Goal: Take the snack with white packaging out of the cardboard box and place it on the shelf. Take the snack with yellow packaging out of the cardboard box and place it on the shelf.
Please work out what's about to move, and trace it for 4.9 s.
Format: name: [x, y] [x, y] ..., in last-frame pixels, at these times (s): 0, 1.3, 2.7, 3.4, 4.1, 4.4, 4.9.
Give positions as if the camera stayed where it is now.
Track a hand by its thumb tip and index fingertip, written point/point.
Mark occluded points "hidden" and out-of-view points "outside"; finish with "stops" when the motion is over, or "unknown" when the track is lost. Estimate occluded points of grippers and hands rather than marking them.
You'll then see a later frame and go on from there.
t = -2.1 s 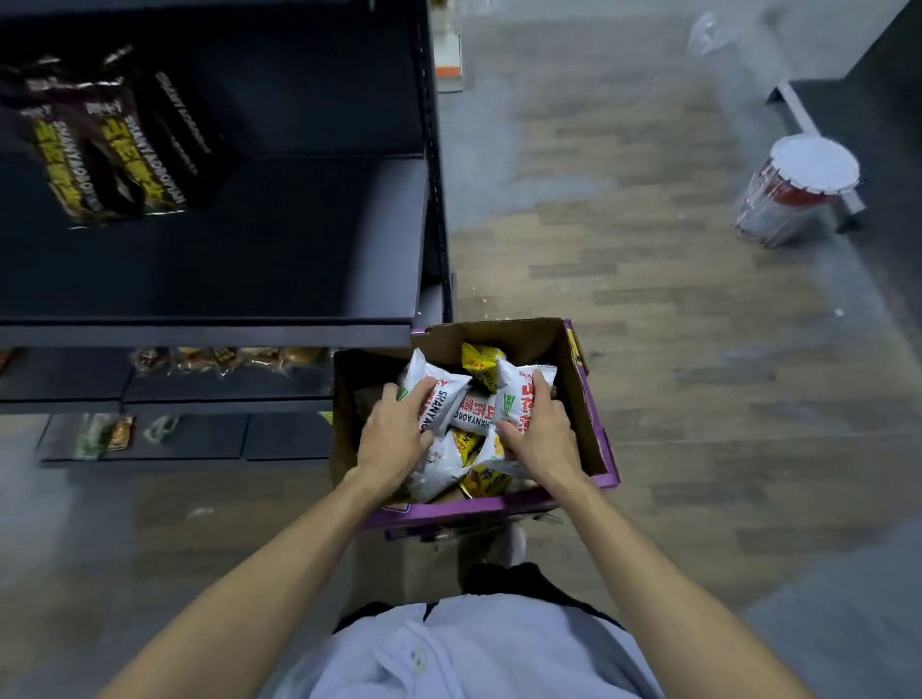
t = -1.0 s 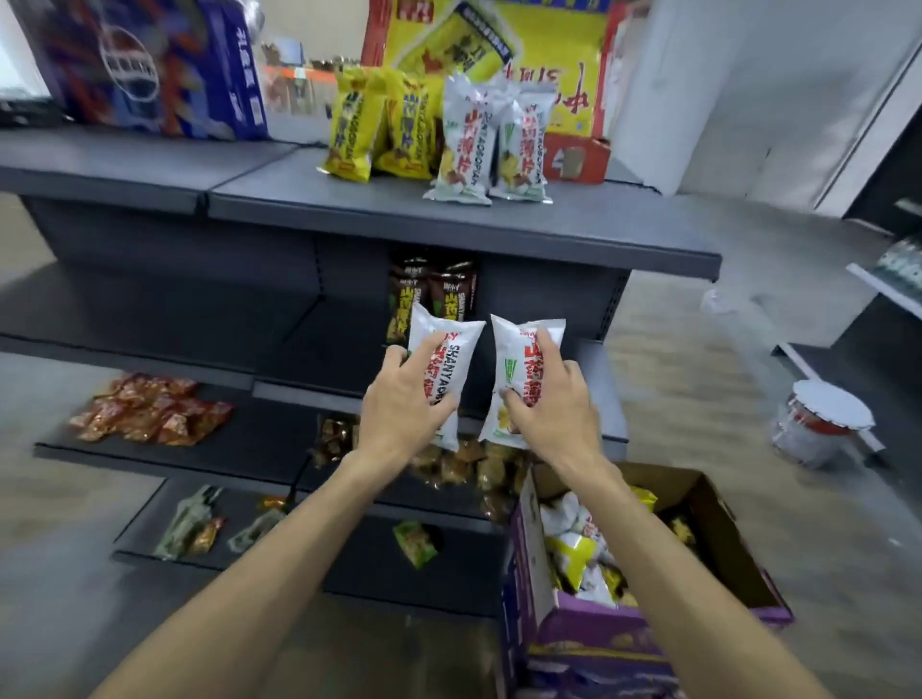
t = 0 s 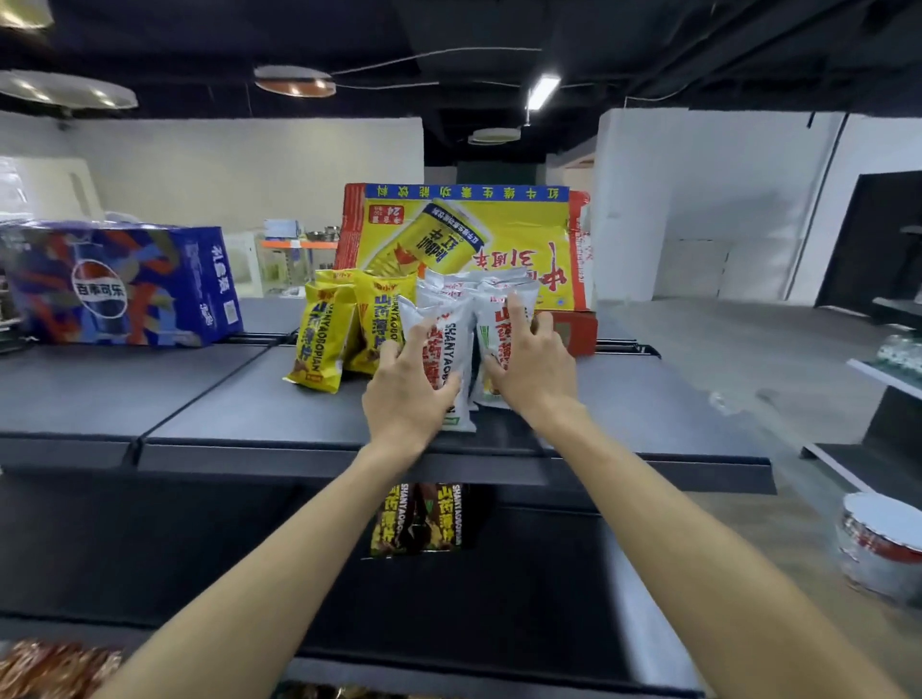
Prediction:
white snack bag: [445, 357] [417, 344] hidden hidden hidden hidden hidden
white snack bag: [503, 337] [486, 356] hidden hidden hidden hidden hidden
left hand: [461, 365]/[434, 315] [461, 437]/[461, 388] outside outside outside outside outside
right hand: [486, 353]/[518, 292] [569, 448]/[598, 392] outside outside outside outside outside

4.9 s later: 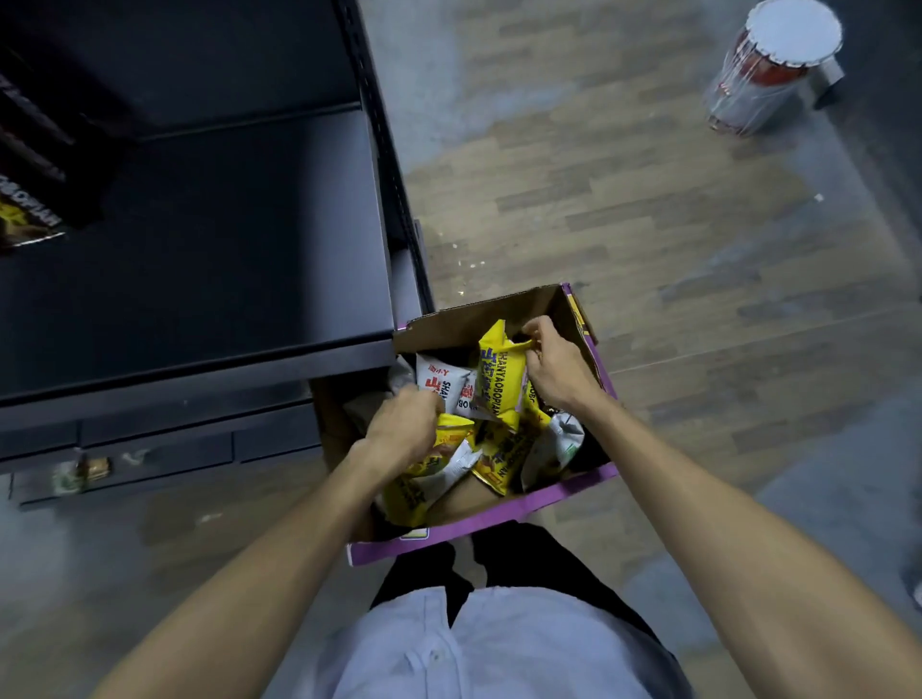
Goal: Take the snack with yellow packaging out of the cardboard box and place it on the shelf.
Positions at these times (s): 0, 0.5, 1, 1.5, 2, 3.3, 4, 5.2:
yellow snack bag: [444, 438] [414, 406] [431, 406] [439, 399] [462, 382] [423, 400] [428, 446] outside
yellow snack bag: [503, 375] [503, 375] [506, 376] [506, 374] [516, 381] [493, 378] [490, 392] outside
left hand: [422, 421]/[432, 410] [442, 461]/[437, 418] [449, 452]/[426, 387] [459, 426]/[416, 386] [437, 405]/[433, 374] [447, 415]/[413, 381] [452, 440]/[399, 413] outside
right hand: [531, 351]/[526, 338] [502, 396]/[515, 351] [499, 410]/[516, 355] [489, 414]/[516, 360] [503, 421]/[526, 367] [496, 424]/[502, 357] [484, 436]/[505, 368] outside

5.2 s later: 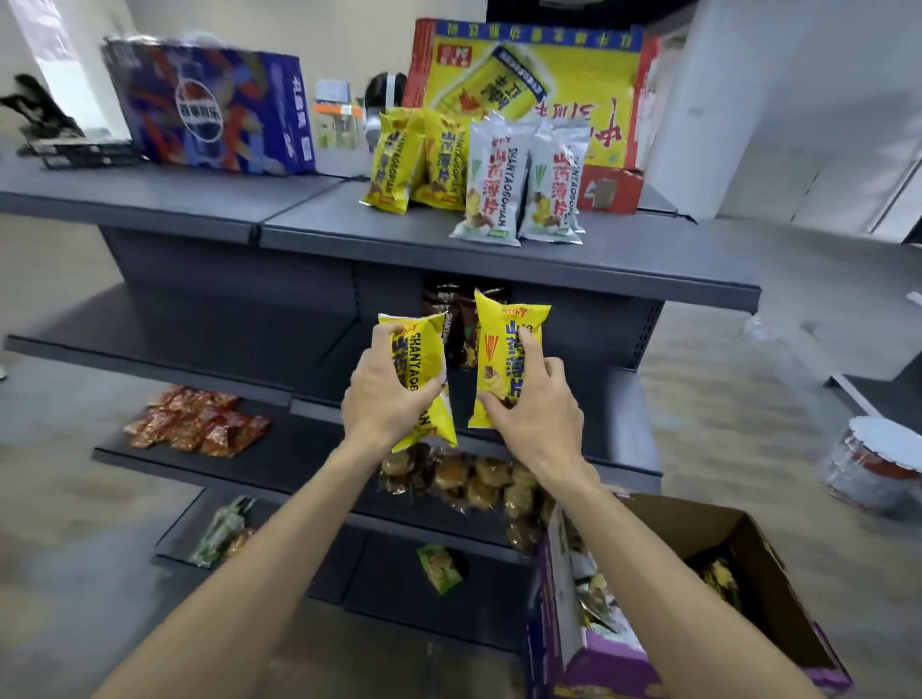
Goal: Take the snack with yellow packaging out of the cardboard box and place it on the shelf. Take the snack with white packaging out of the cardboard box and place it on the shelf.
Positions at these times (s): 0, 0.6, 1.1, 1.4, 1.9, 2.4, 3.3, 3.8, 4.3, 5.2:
yellow snack bag: [421, 375] [358, 153] [380, 151] [391, 165] stops
yellow snack bag: [506, 357] [430, 146] [428, 146] [439, 160] [434, 163] [435, 176] stops
left hand: [445, 374]/[404, 333] [381, 158]/[342, 105] [389, 151]/[363, 113] [393, 169]/[370, 130] [383, 188]/[364, 144] [392, 203]/[379, 166] [700, 464]/[704, 434] [673, 556]/[662, 537] [640, 610]/[632, 588] [622, 594]/[608, 570]
right hand: [484, 389]/[527, 325] [407, 184]/[443, 120] [412, 177]/[441, 123] [429, 195]/[446, 140] [419, 188]/[444, 137] [419, 178]/[437, 130] [775, 452]/[806, 414] [754, 533]/[778, 509] [702, 605]/[714, 596] [660, 582]/[657, 580]

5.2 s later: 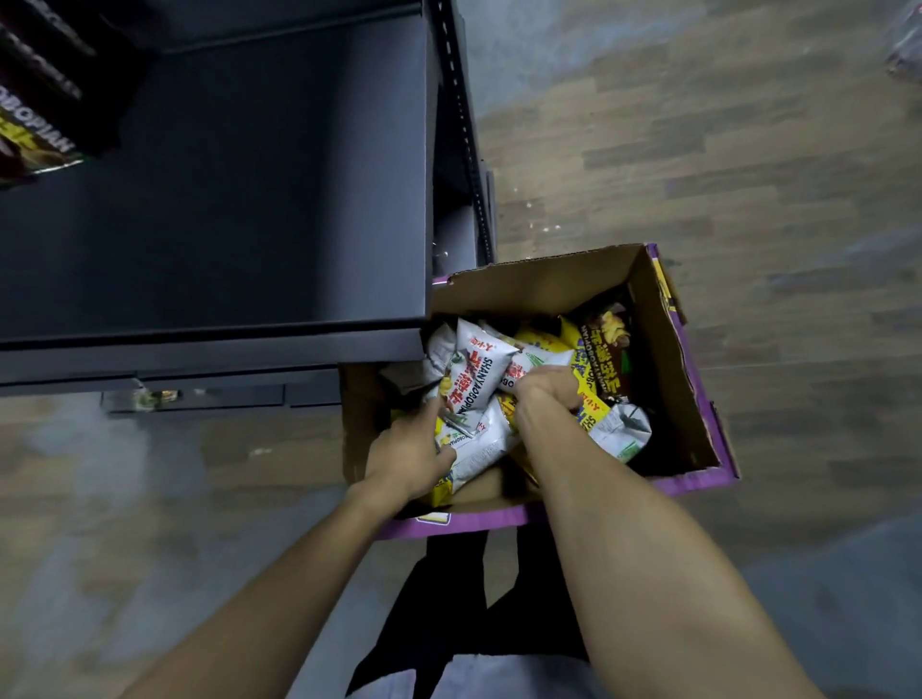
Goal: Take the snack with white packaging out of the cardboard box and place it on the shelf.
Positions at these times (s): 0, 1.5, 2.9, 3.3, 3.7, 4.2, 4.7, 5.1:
white snack bag: [473, 375] [490, 406] [442, 434] [348, 541] outside hidden hidden hidden
white snack bag: [530, 368] [559, 406] [547, 436] [513, 495] outside hidden hidden hidden
left hand: [449, 446]/[439, 411] [486, 436]/[487, 380] [444, 462]/[440, 397] [371, 558]/[331, 469] unknown
right hand: [532, 380]/[535, 371] [541, 417]/[565, 374] [494, 480]/[554, 410] [458, 574]/[508, 490] unknown

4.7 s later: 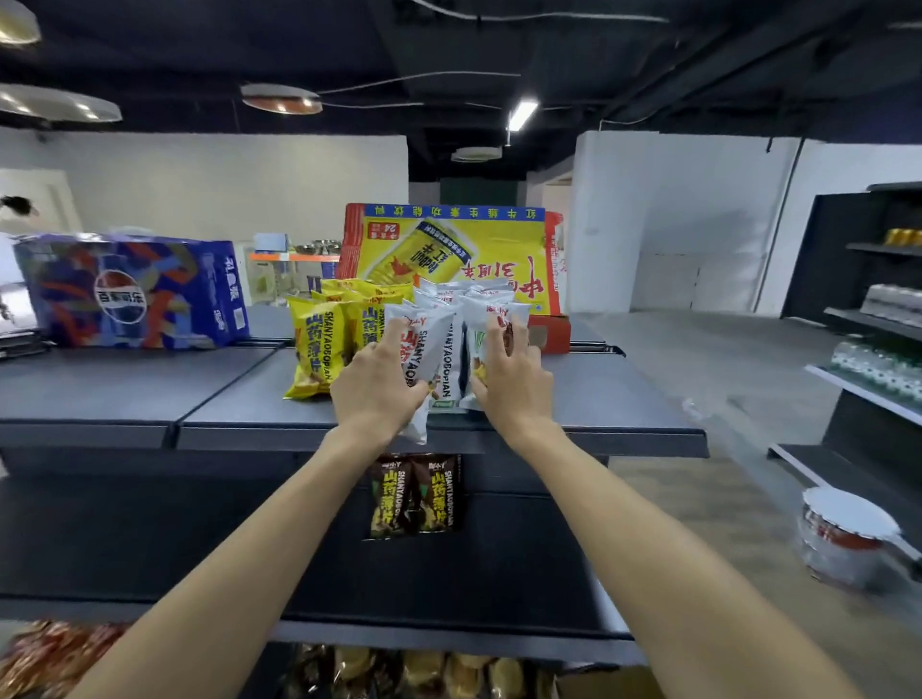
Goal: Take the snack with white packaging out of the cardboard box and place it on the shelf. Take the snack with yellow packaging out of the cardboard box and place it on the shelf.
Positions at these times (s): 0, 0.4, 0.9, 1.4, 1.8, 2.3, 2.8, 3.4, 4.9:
white snack bag: [419, 360] [424, 371] [461, 364] [581, 309] [593, 311] [545, 308] [546, 303] [582, 315] hidden
white snack bag: [494, 346] [488, 352] [494, 354] [489, 360] [485, 365] [485, 365] [485, 365] [485, 365] hidden
left hand: [425, 374]/[402, 320] [434, 379]/[409, 331] [467, 383]/[439, 330] [583, 323]/[564, 268] [589, 323]/[577, 286] [537, 320]/[532, 293] [555, 340]/[542, 312] [632, 370]/[622, 366] outside
right hand: [474, 381]/[494, 322] [463, 389]/[486, 327] [473, 392]/[499, 337] [597, 337]/[609, 296] [623, 323]/[629, 291] [580, 334]/[583, 308] [596, 341]/[599, 319] [684, 360]/[681, 337] outside

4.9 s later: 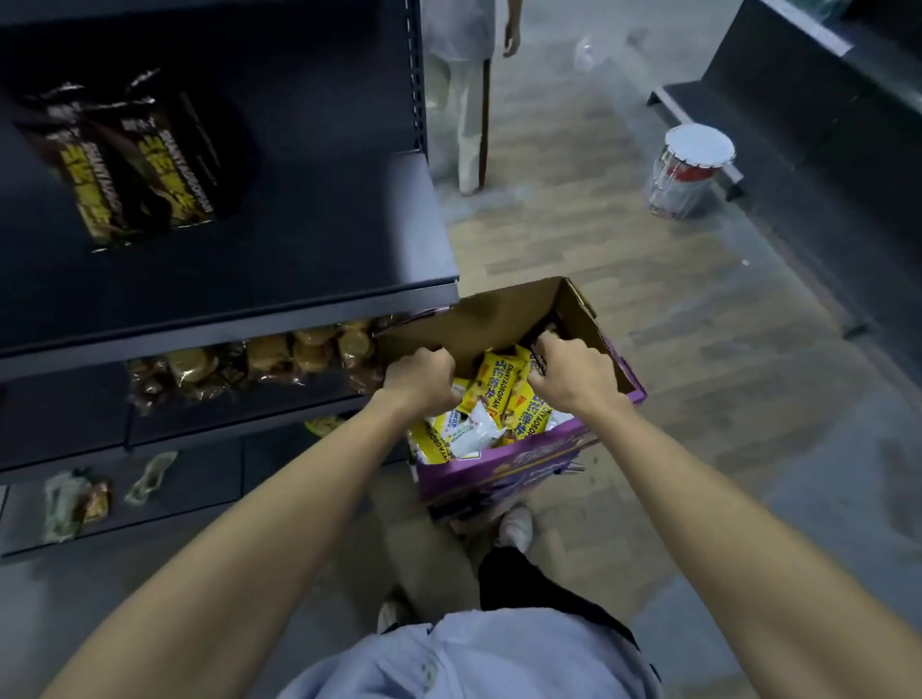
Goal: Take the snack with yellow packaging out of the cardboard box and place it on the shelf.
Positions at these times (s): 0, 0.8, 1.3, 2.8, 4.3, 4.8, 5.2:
yellow snack bag: [494, 383] [494, 383] [498, 377] [489, 375] outside outside outside
yellow snack bag: [527, 411] [527, 411] [522, 417] [522, 382] [101, 185] outside outside
left hand: [453, 391]/[444, 389] [480, 397]/[468, 388] [495, 385]/[503, 359] [503, 385]/[488, 340] outside unknown
right hand: [535, 368]/[544, 355] [516, 405]/[541, 389] [514, 403]/[533, 392] [544, 368]/[535, 338] outside outside outside

